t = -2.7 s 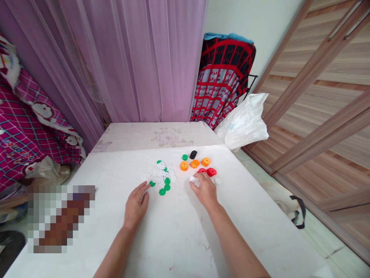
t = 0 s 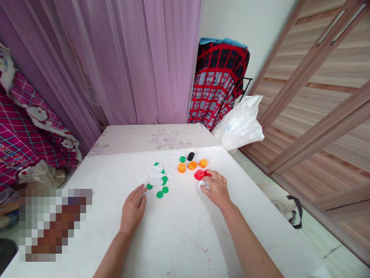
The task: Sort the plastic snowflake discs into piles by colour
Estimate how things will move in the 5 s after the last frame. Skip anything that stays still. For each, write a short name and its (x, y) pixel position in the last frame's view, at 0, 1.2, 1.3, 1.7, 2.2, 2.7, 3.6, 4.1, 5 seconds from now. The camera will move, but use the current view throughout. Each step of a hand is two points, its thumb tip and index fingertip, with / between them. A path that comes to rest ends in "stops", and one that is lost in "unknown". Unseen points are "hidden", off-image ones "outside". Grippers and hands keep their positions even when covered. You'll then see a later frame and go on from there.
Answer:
green snowflake disc: (165, 190) (166, 191) (168, 187) (183, 159) (182, 158) (182, 159) (182, 159) hidden hidden
green snowflake disc: (160, 195) (160, 195) (160, 195) (160, 195) (160, 195) (160, 194) (180, 170) (183, 158) (183, 158)
right hand: (203, 185)/(202, 181) (167, 194)/(167, 189) (170, 190)/(170, 186) (183, 160)/(185, 158) (184, 158)/(185, 156) (160, 197)/(162, 195) (181, 172)/(181, 169) (184, 158)/(186, 157) (153, 192)/(151, 183)

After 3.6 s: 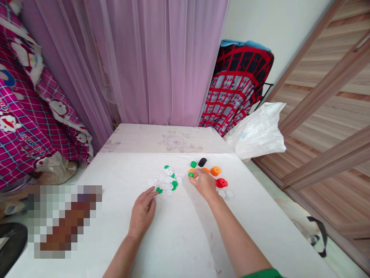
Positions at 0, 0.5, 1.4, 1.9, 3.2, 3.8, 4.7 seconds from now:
green snowflake disc: (191, 175) (194, 163) stops
heap of white and green discs: (167, 180) (167, 180) (165, 181) (171, 184) (167, 184) (170, 184) (174, 190)
left hand: (154, 198)/(158, 193) (154, 198)/(158, 194) (155, 197)/(157, 186) (163, 203)/(168, 193) (162, 190)/(160, 178) (168, 220)/(170, 199) (174, 217)/(163, 198)
right hand: (192, 178)/(192, 175) (195, 163)/(197, 162) (162, 197)/(160, 186) (188, 200)/(185, 194) (171, 193)/(166, 186) (178, 212)/(171, 208) (191, 206)/(190, 197)

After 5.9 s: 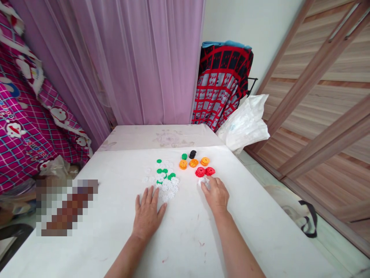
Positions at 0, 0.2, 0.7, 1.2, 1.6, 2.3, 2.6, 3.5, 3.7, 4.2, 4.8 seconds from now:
white snowflake disc: hidden hidden (176, 181) (175, 181) (199, 180) (216, 179) hidden hidden hidden hidden hidden
white snowflake disc: hidden hidden hidden hidden hidden hidden hidden (177, 182) (202, 180) (209, 180) (209, 180)
right hand: (205, 182)/(206, 178) (205, 189)/(202, 189) (202, 189)/(199, 187) (177, 183)/(176, 178) (197, 179)/(196, 176) (218, 180)/(217, 178) (209, 179)/(206, 177) (177, 180)/(177, 177) (198, 177)/(197, 175) (210, 180)/(209, 179) (182, 183)/(179, 179)

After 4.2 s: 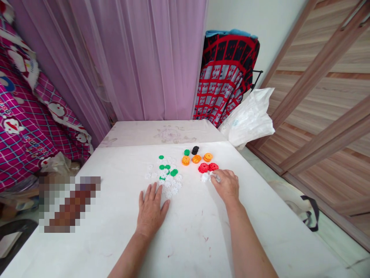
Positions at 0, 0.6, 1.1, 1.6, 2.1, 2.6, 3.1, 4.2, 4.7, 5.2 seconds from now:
white snowflake disc: hidden (178, 178) (180, 176) (207, 175) (206, 177) (206, 176) hidden hidden hidden hidden
white snowflake disc: hidden hidden hidden hidden (178, 186) (179, 186) (198, 175) hidden hidden hidden
white snowflake disc: hidden hidden hidden hidden hidden hidden hidden (174, 192) (174, 192) (206, 176)
right hand: (213, 176)/(212, 175) (185, 179)/(182, 175) (182, 179)/(181, 171) (207, 176)/(207, 170) (204, 177)/(201, 174) (182, 189)/(178, 184) (198, 178)/(200, 171) (183, 191)/(180, 189) (176, 195)/(173, 190) (207, 178)/(209, 173)

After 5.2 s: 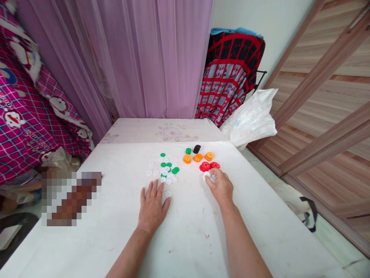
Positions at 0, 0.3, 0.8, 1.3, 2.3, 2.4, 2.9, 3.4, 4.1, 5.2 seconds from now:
white snowflake disc: hidden hidden (170, 193) (169, 194) (222, 175) (221, 175) (221, 175) (221, 175) hidden hidden
white snowflake disc: hidden hidden hidden hidden hidden hidden (175, 180) (178, 179) (215, 173) (214, 174)
right hand: (208, 176)/(210, 172) (209, 175)/(211, 171) (180, 192)/(178, 192) (170, 197)/(169, 192) (222, 175)/(226, 171) (222, 174)/(226, 171) (177, 184)/(175, 178) (179, 182)/(179, 177) (214, 174)/(218, 171) (176, 181)/(173, 176)

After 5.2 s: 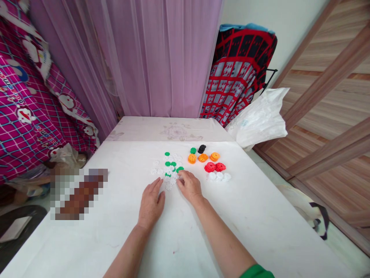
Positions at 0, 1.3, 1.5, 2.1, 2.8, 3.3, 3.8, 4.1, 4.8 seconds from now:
white snowflake disc: (176, 176) (213, 174) (217, 175) hidden hidden hidden hidden hidden hidden
white snowflake disc: hidden hidden hidden (173, 180) (174, 179) (216, 173) (218, 175) stops
right hand: (181, 180)/(177, 175) (214, 177)/(217, 171) (218, 176)/(218, 172) (186, 184)/(183, 181) (176, 183)/(175, 176) (216, 175)/(219, 168) (218, 177)/(217, 173) (211, 182)/(209, 183) (186, 180)/(180, 175)

